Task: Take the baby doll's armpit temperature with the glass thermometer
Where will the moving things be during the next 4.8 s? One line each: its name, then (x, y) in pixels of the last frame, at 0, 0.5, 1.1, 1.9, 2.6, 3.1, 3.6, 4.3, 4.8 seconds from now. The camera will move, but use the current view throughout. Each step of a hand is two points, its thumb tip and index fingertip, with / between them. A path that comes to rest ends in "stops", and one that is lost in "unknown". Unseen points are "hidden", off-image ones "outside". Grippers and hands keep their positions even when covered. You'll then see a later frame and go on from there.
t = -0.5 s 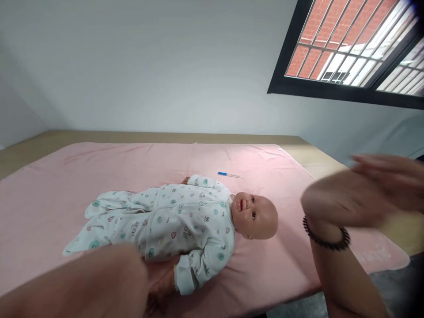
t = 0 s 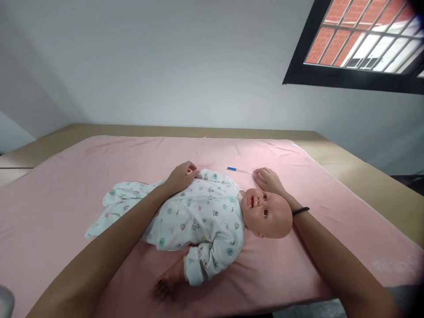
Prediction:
glass thermometer with blue cap: (240, 170) (240, 170) (249, 148) (211, 125) (210, 128) outside (244, 135) (283, 114) (241, 135)
left hand: (199, 170)/(197, 171) (198, 174)/(201, 172) (196, 166)/(197, 163) (155, 124)/(150, 108) (167, 130)/(163, 118) (126, 106)/(119, 97) (125, 102)/(119, 93) (139, 109)/(132, 99) (145, 109)/(140, 106)
right hand: (257, 176)/(255, 174) (251, 173)/(250, 174) (267, 148)/(267, 146) (262, 129)/(264, 121) (252, 136)/(253, 134) (339, 97)/(316, 108) (271, 138)/(277, 137) (294, 130)/(289, 131) (273, 134)/(274, 135)

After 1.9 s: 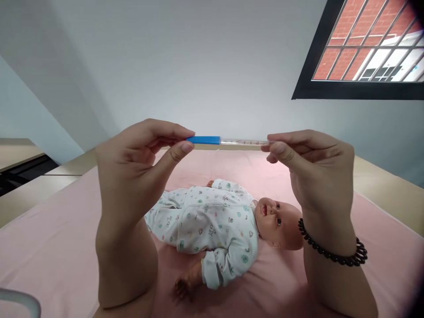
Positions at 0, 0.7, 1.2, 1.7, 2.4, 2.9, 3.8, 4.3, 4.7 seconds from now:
glass thermometer with blue cap: (229, 141) (228, 143) (406, 78) (256, 148) (290, 132) (252, 150) (257, 145) (262, 143) (252, 151)
left hand: (195, 144)/(195, 134) (199, 147)/(198, 139) (177, 133)/(174, 127) (176, 129)/(171, 124) (182, 133)/(179, 127) (185, 132)/(183, 131) unknown
right hand: (270, 145)/(271, 139) (262, 150)/(263, 148) (333, 119)/(317, 126) (280, 150)/(286, 149) (300, 143)/(296, 145) (281, 148)/(282, 148) (286, 140)/(291, 141) (283, 144)/(289, 146) (289, 144)/(293, 145)

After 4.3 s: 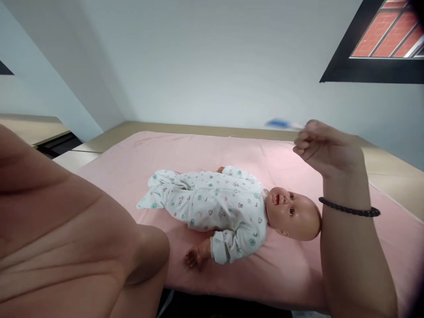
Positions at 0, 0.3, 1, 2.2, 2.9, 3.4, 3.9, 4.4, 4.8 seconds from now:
glass thermometer with blue cap: (287, 125) (274, 134) (285, 118) outside (269, 170) (266, 175) stops
doll's white patterned top: (231, 205) (231, 205) (231, 205) (231, 205) (235, 207) (235, 207) (235, 208) (233, 212) (231, 214)
right hand: (310, 128)/(316, 131) (318, 128)/(322, 130) (316, 129)/(319, 134) (353, 123)/(341, 131) (281, 171)/(286, 170) (289, 170)/(288, 170) (289, 169)/(291, 168) (284, 171)/(286, 171) (284, 172)/(286, 172)

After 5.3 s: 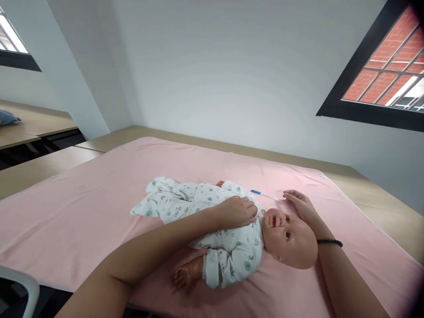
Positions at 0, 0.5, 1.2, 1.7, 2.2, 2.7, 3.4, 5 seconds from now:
left hand: (253, 220)/(249, 216) (246, 217)/(247, 215) (228, 210)/(225, 210) (229, 207)/(226, 208) (226, 206)/(227, 205) (212, 206)/(211, 205) (210, 204)/(212, 203) (203, 205)/(212, 206)
right hand: (283, 195)/(285, 195) (288, 195)/(289, 194) (290, 195)/(290, 194) (289, 195)/(289, 194) (289, 195)/(289, 194) (288, 194)/(288, 194) (287, 195)/(287, 195) (262, 226)/(254, 230)

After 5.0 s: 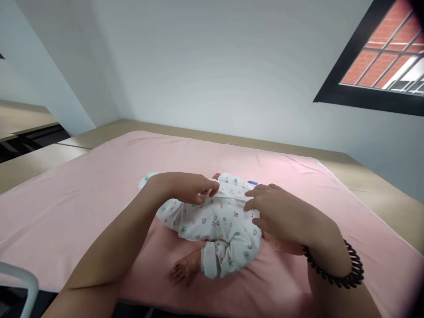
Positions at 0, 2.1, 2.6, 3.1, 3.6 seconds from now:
doll's white patterned top: (223, 217) hidden (221, 229) (221, 229) (218, 226)

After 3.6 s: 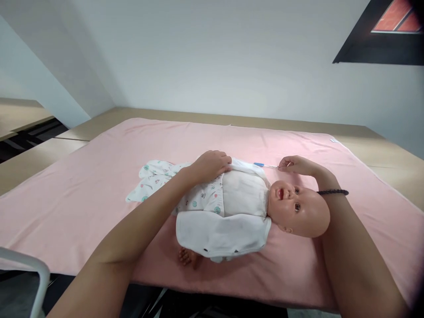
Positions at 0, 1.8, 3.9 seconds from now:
left hand: (230, 167)/(228, 168) (210, 151)/(210, 158) (225, 157)/(224, 154)
right hand: (279, 170)/(281, 171) (256, 161)/(256, 164) (268, 160)/(259, 163)

